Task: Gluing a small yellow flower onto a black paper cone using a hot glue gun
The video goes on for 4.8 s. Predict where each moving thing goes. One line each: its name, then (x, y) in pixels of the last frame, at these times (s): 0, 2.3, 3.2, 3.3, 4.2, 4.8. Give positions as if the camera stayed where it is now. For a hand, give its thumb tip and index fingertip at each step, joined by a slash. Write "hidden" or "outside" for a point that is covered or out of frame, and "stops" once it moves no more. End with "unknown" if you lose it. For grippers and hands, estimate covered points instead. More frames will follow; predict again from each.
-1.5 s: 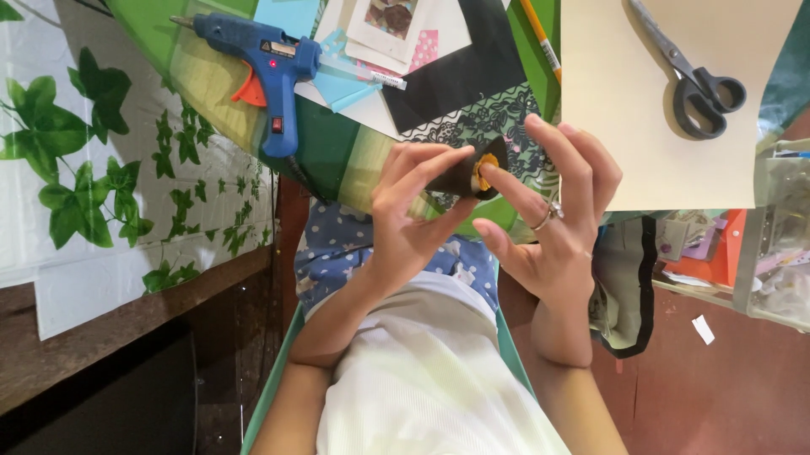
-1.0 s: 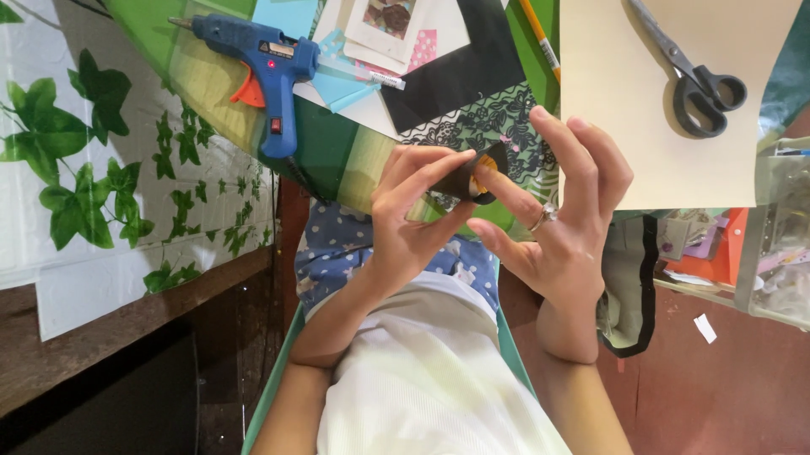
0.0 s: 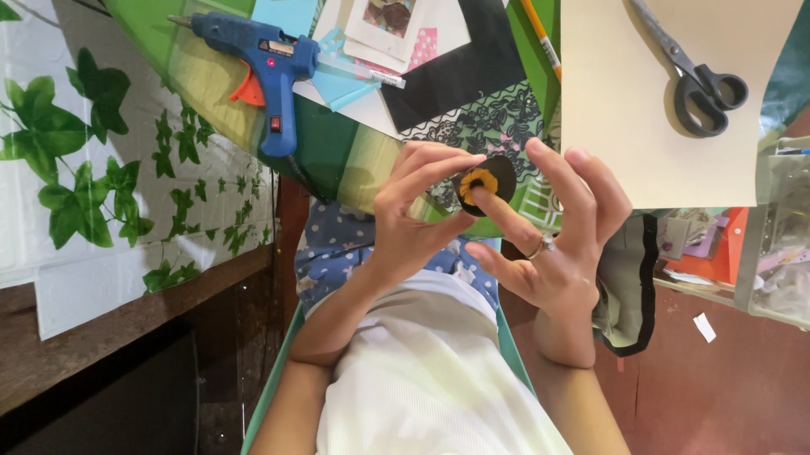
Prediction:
black paper cone with yellow flower: (485, 182) (417, 136) (456, 173) (456, 175) (460, 175) (459, 189)
left hand: (482, 201)/(479, 162) (442, 174)/(408, 129) (469, 208)/(435, 160) (469, 210)/(437, 161) (464, 202)/(439, 161) (461, 204)/(443, 170)

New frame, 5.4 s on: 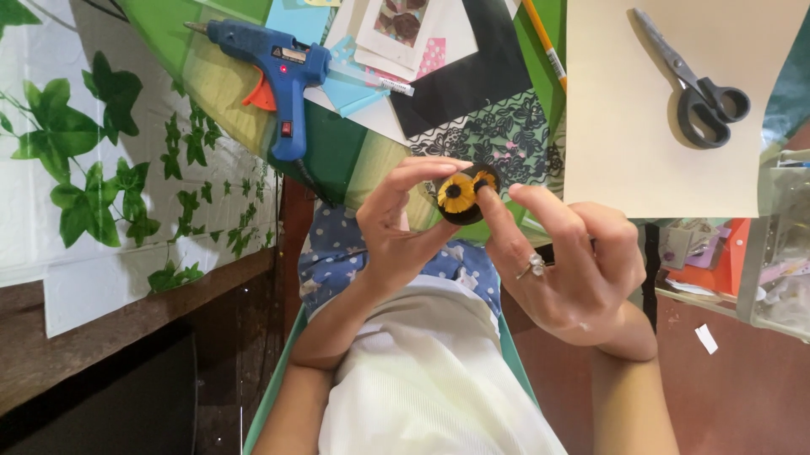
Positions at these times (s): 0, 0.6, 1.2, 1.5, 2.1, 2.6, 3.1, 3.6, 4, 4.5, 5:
black paper cone with yellow flower: (464, 196) (472, 194) (468, 174) (471, 174) (468, 185) (471, 189) (472, 187) (477, 187) (477, 190) (477, 187) (478, 177)
small yellow paper flower: (485, 183) (495, 186) (478, 204) (474, 205) (485, 207) (475, 219) (463, 217) (465, 214) (462, 210) stops
left hand: (469, 208)/(451, 173) (472, 212)/(458, 172) (467, 205)/(447, 167) (474, 208)/(452, 166) (469, 200)/(454, 169) (485, 205)/(465, 165) (485, 212)/(463, 165) (485, 217)/(471, 167) (491, 213)/(474, 169) (488, 205)/(473, 164) (483, 205)/(464, 161)
right hand: (518, 208)/(486, 192) (501, 199)/(501, 200) (485, 220)/(478, 223) (477, 221)/(475, 224) (488, 209)/(490, 214) (479, 211)/(479, 230) (469, 211)/(468, 231) (470, 211)/(468, 228) (465, 213)/(463, 216) (458, 219)/(456, 211) (473, 233)/(482, 207)

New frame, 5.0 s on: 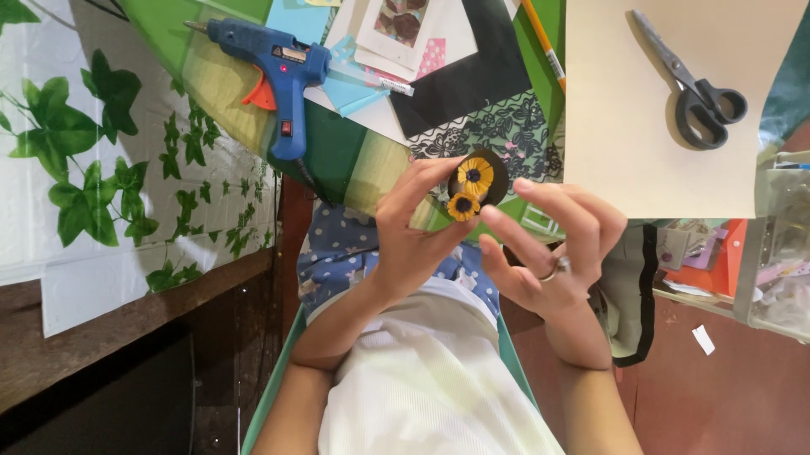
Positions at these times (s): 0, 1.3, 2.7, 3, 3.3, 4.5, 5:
black paper cone with yellow flower: (478, 178) (481, 170) (492, 177) (491, 177) (489, 171) (479, 134) (451, 133)
small yellow paper flower: (463, 206) (459, 193) (527, 200) (518, 197) (526, 198) (561, 174) (456, 196)
left hand: (484, 206)/(465, 162) (493, 205)/(482, 166) (503, 205)/(481, 157) (504, 205)/(487, 161) (501, 203)/(479, 151) (484, 157)/(469, 106) (451, 207)/(453, 183)
right hand: (473, 234)/(482, 208) (457, 208)/(454, 196) (536, 218)/(523, 199) (528, 214)/(515, 201) (534, 210)/(523, 198) (579, 168)/(570, 164) (469, 187)/(464, 181)

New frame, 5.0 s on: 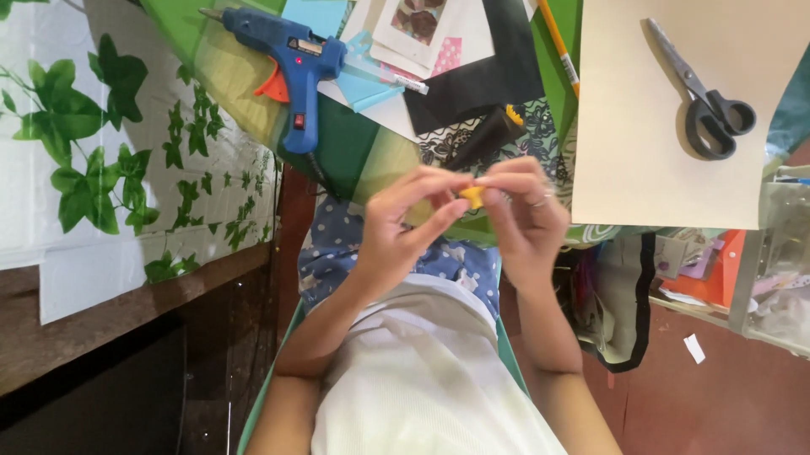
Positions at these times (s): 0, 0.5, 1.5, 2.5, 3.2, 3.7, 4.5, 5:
small yellow paper flower: (472, 196) (332, 159) (260, 132) (377, 138) (388, 97) (390, 95) (383, 91) (383, 95)
blue hot glue gun: (292, 54) (292, 54) (281, 51) (509, 181) (503, 161) (500, 171) (497, 172) (501, 177)
left hand: (467, 206)/(471, 182) (323, 172)/(327, 164) (261, 152)/(254, 130) (367, 156)/(368, 148) (380, 112)/(380, 108) (383, 114)/(381, 107) (381, 111)/(377, 104) (364, 104)/(373, 108)
right hand: (486, 187)/(480, 181) (382, 154)/(369, 141) (334, 138)/(320, 103) (511, 217)/(468, 200) (509, 209)/(474, 168) (511, 217)/(474, 172) (503, 218)/(476, 174) (505, 217)/(478, 187)

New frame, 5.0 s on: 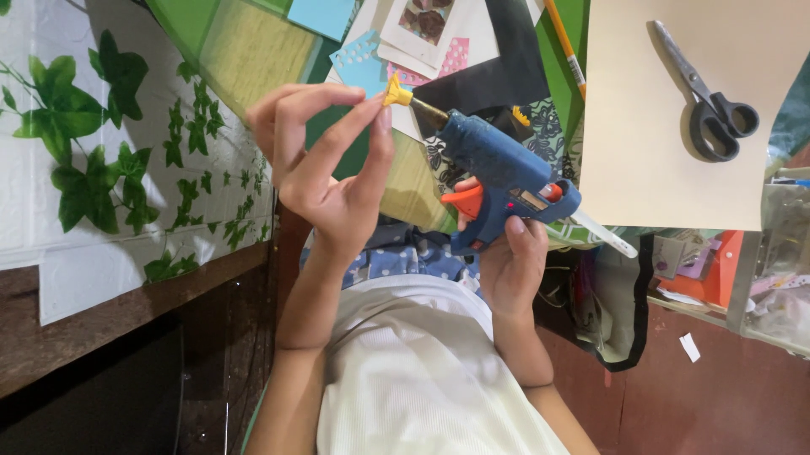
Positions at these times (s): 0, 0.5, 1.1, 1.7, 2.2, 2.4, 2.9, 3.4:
small yellow paper flower: (396, 92) (389, 89) (432, 106) (428, 103) (430, 102) (440, 112) (449, 126) (447, 130)
blue hot glue gun: (510, 176) (523, 170) (531, 177) (545, 196) (542, 199) (539, 212) (540, 221) (540, 214)
left hand: (376, 101)/(386, 106) (379, 108)/(380, 104) (420, 123)/(422, 124) (421, 121)/(422, 116) (424, 122)/(422, 114) (432, 131)/(430, 122) (443, 145)/(439, 138) (442, 149)/(440, 142)
right hand: (513, 216)/(485, 186) (535, 211)/(491, 180) (570, 203)/(490, 185) (569, 238)/(502, 190) (564, 240)/(503, 194) (570, 255)/(489, 220) (571, 269)/(485, 235) (572, 257)/(488, 239)

